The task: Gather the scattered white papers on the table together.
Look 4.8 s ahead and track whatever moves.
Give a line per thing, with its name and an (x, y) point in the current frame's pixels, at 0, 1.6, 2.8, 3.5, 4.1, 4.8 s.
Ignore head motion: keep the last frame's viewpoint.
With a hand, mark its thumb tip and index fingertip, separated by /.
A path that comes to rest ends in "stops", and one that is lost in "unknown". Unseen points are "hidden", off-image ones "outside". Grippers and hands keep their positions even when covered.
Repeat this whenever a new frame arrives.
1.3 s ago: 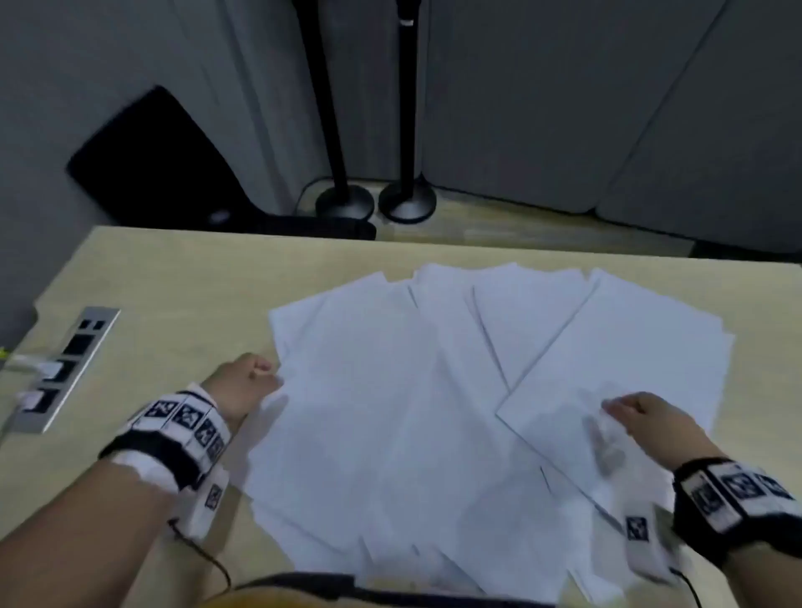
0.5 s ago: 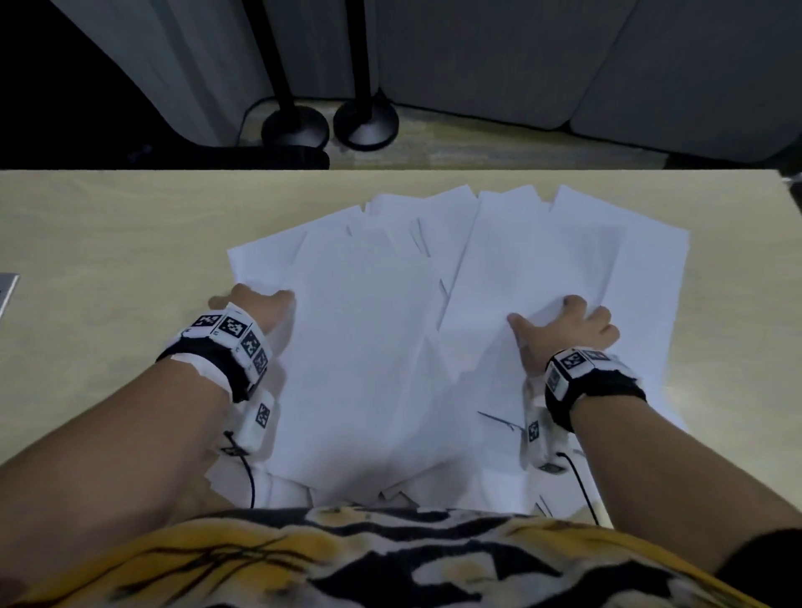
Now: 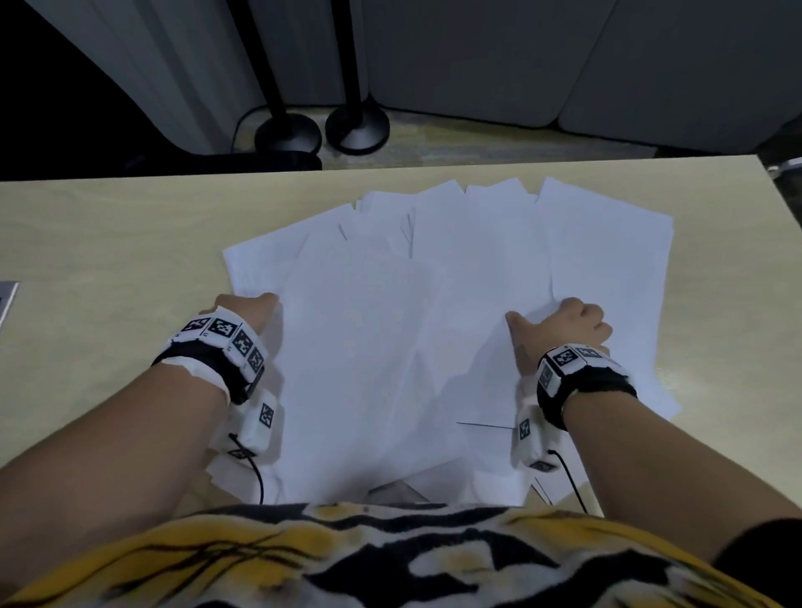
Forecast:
stack of white papers: (420, 345) (420, 341) (416, 331) (382, 343) (378, 343) (334, 350)
left hand: (279, 297)/(253, 320) (308, 330)/(272, 312) (253, 331)/(232, 304) (233, 331)/(208, 307) (212, 335)/(201, 311) (246, 327)/(215, 317)
right hand: (514, 315)/(568, 309) (521, 322)/(562, 323) (567, 317)/(607, 311) (511, 343)/(516, 330) (501, 301)/(545, 285) (392, 328)/(394, 325)

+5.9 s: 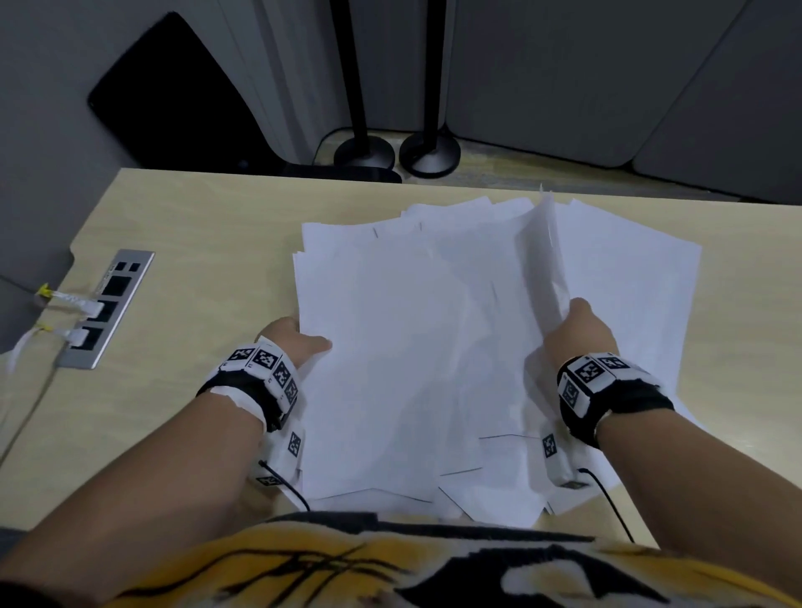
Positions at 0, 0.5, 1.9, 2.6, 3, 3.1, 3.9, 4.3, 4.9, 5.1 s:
stack of white papers: (420, 364) (391, 340) (359, 366) (365, 358) (377, 365) (377, 374) (407, 377) (414, 362) (399, 362) (378, 369)
left hand: (327, 340)/(320, 344) (320, 324)/(319, 304) (293, 354)/(272, 333) (303, 308)/(291, 316) (318, 356)/(314, 336) (317, 370)/(311, 351) (325, 350)/(316, 340) (323, 349)/(318, 342) (300, 350)/(291, 340) (300, 350)/(293, 343)
right hand: (571, 335)/(570, 323) (484, 341)/(482, 338) (577, 194)/(583, 173) (441, 356)/(484, 328) (461, 343)/(492, 336) (486, 341)/(523, 343) (557, 380)/(560, 372) (556, 353)/(567, 345) (560, 332)/(557, 322) (600, 299)/(591, 279)

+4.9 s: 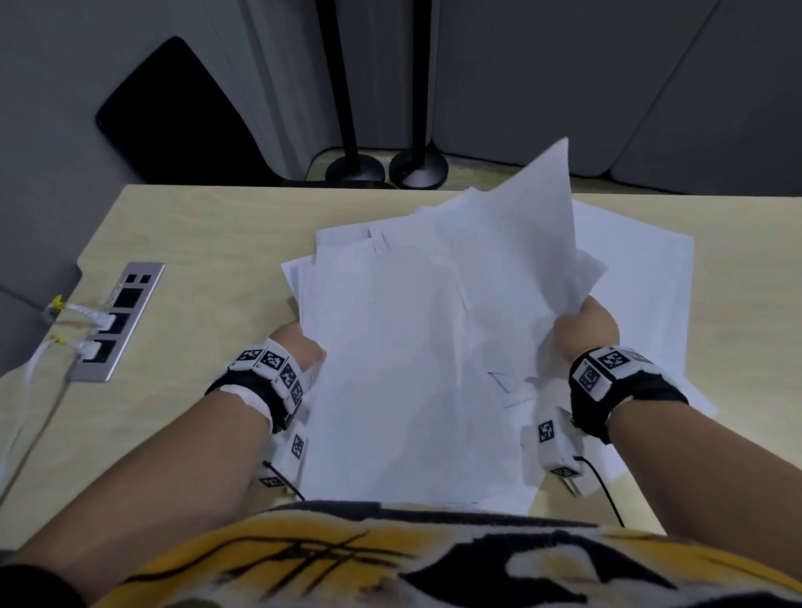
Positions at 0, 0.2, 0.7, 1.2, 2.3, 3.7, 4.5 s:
stack of white papers: (420, 357) (402, 364) (409, 360) (420, 353) (409, 329) (415, 327) (407, 311)
left hand: (320, 351)/(309, 343) (320, 351)/(312, 346) (320, 341)/(319, 351) (321, 338)/(315, 336) (336, 310)/(337, 299) (321, 291)/(322, 296) (287, 287)/(294, 286)
right hand: (576, 318)/(571, 310) (614, 282)/(603, 265) (539, 297)/(541, 284) (538, 340)/(550, 292) (471, 326)/(490, 302) (483, 331)/(497, 347) (525, 290)/(570, 287)

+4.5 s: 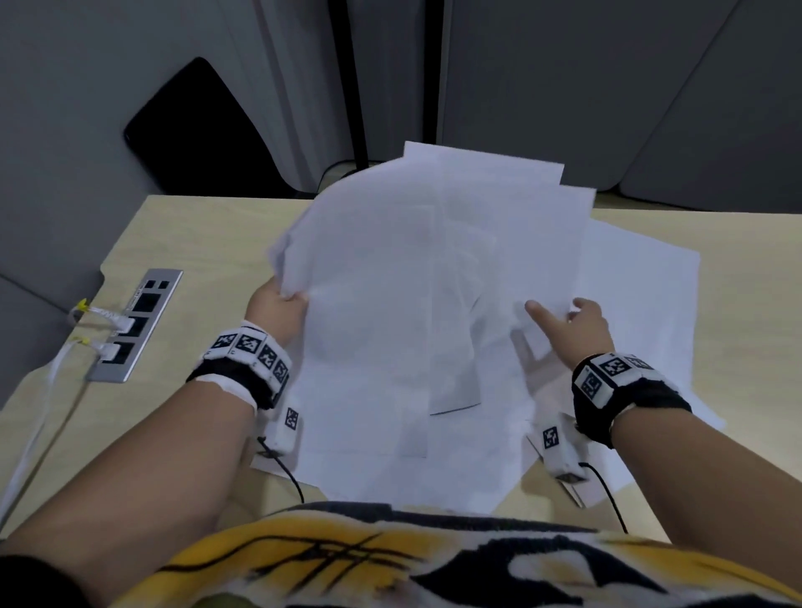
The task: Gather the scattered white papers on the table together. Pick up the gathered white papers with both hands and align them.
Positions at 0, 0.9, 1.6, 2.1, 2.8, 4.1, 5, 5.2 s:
stack of white papers: (414, 320) (398, 311) (400, 357) (411, 356) (432, 361) (382, 297) (386, 265) (387, 205)
left hand: (299, 295)/(306, 294) (324, 298)/(322, 283) (344, 350)/(342, 336) (366, 316)/(355, 326) (336, 348)/(349, 343) (311, 307)/(305, 269) (311, 289)/(315, 266) (307, 247)/(300, 204)
right hand: (529, 302)/(574, 300) (525, 315)/(516, 324) (467, 335)/(489, 353) (481, 322)/(488, 324) (528, 338)/(531, 342) (524, 292)/(524, 303) (516, 272)/(514, 274) (520, 244)/(516, 243)

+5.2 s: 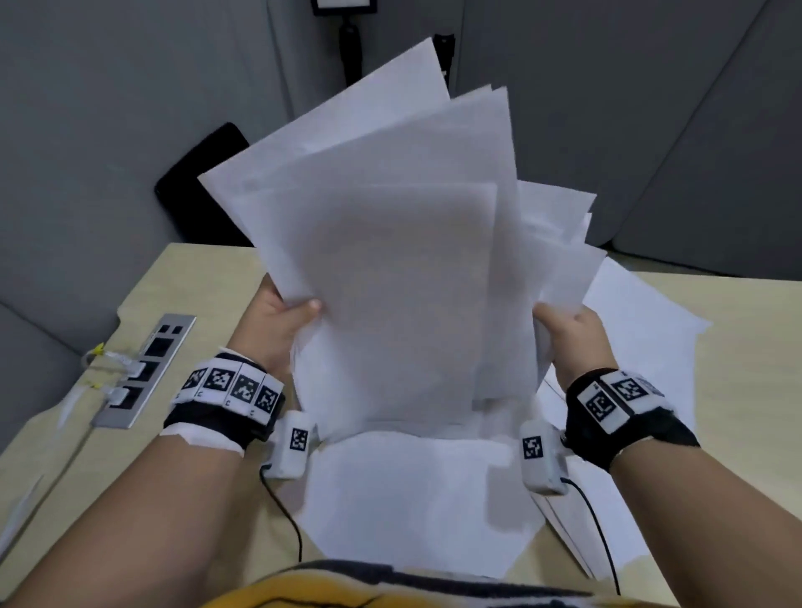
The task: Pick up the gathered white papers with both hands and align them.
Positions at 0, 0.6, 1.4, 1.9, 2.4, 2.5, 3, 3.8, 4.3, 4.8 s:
stack of white papers: (401, 270) (409, 283) (406, 395) (427, 415) (423, 422) (423, 422) (419, 422) (403, 377) (403, 241) (412, 274)
left hand: (325, 305)/(321, 266) (332, 315)/(330, 298) (336, 388)/(338, 372) (360, 420)/(357, 400) (355, 425)/(352, 409) (354, 423)/(349, 409) (354, 416)/(345, 413) (353, 368)/(355, 356) (325, 285)/(320, 264) (345, 303)/(332, 281)
right hand: (524, 309)/(520, 308) (519, 316)/(517, 340) (515, 314)/(518, 343) (516, 297)/(518, 324) (557, 295)/(551, 295) (561, 300)/(553, 299) (561, 314)/(577, 291) (483, 356)/(526, 350) (512, 286)/(517, 267) (497, 278)/(505, 241)

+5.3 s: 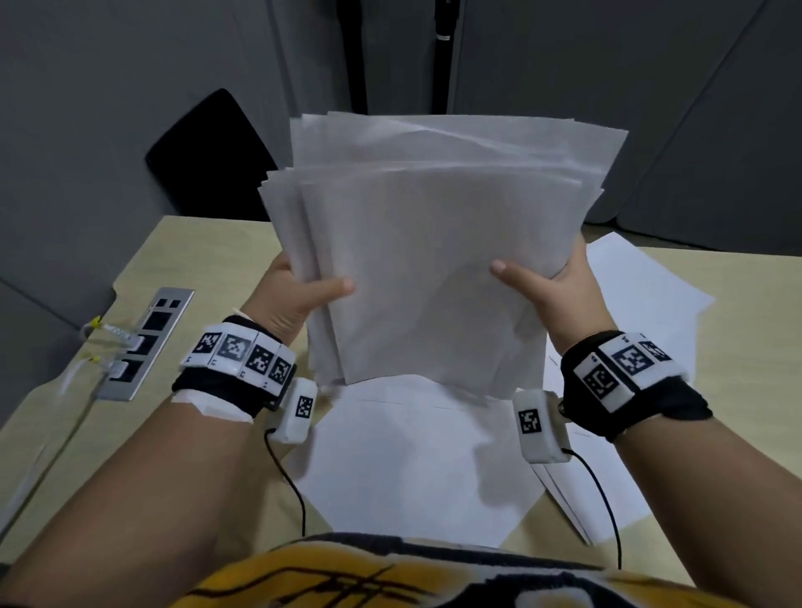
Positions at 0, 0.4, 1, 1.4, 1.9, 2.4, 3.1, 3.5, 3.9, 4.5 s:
stack of white papers: (432, 257) (433, 244) (439, 243) (435, 248) (421, 259) (434, 232) (447, 254) (447, 256) (443, 264) (437, 260)
left hand: (358, 283)/(355, 247) (359, 256)/(337, 225) (371, 252)/(365, 245) (376, 272)/(364, 244) (364, 284)/(367, 243) (356, 247)/(356, 241) (383, 164)/(351, 91) (342, 147)/(353, 156) (342, 125)/(315, 113) (320, 159)/(336, 124)
right hand: (493, 263)/(527, 220) (517, 242)/(551, 210) (493, 257)/(506, 231) (485, 269)/(519, 233) (482, 279)/(525, 233) (484, 283)/(506, 246) (510, 234)/(529, 208) (517, 236)/(539, 204) (517, 221)/(546, 182) (515, 176)/(535, 124)

